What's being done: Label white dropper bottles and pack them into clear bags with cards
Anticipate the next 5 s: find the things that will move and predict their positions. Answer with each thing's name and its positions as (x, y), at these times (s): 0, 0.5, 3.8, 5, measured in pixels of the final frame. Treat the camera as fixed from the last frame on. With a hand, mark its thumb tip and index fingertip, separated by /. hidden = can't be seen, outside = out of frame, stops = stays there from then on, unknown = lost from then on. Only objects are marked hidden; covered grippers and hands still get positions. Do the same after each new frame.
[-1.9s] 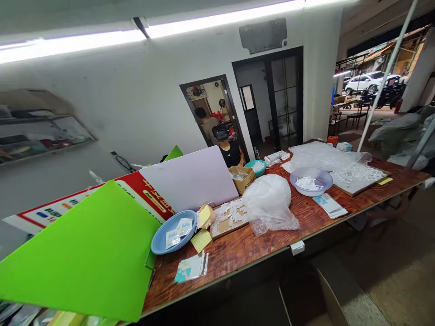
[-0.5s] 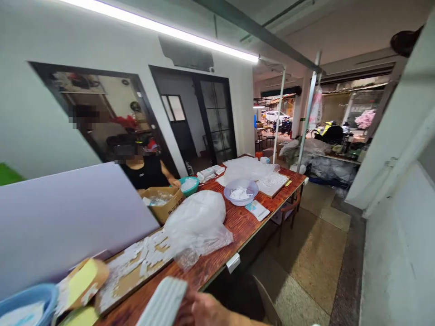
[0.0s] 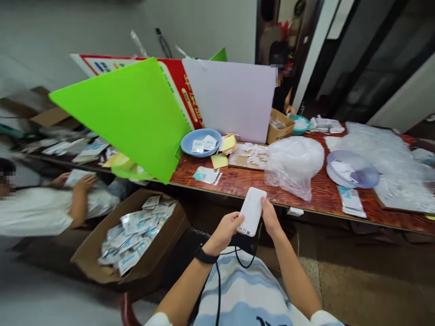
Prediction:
white power bank: (251, 211) (175, 183) (179, 172) (179, 172)
left hand: (248, 213)/(247, 218) (173, 183)/(174, 187) (198, 203)/(199, 199) (222, 161)/(224, 160)
right hand: (262, 195)/(254, 197) (244, 203)/(246, 215) (246, 169)/(249, 171) (222, 163)/(222, 160)

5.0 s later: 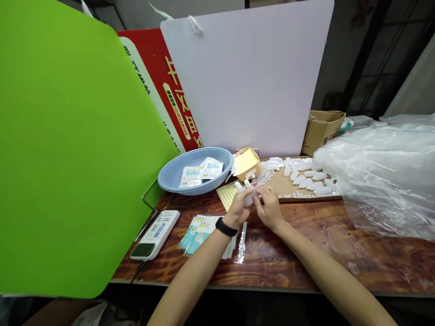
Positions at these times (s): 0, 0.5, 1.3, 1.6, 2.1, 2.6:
yellow sheet of small stickers: (228, 195) (238, 203) (287, 219) (291, 220) (296, 220) (296, 220)
bunch of white dropper bottles: (247, 192) (222, 186) (239, 198) (244, 201) (249, 205) (257, 212)
left hand: (255, 189)/(257, 187) (230, 194)/(229, 186) (245, 209)/(247, 202) (250, 213)/(252, 201) (255, 218)/(257, 205) (264, 224)/(259, 201)
right hand: (255, 195)/(253, 187) (242, 217)/(240, 211) (289, 223)/(294, 223) (273, 234)/(270, 223) (276, 233)/(276, 237) (276, 233)/(276, 238)

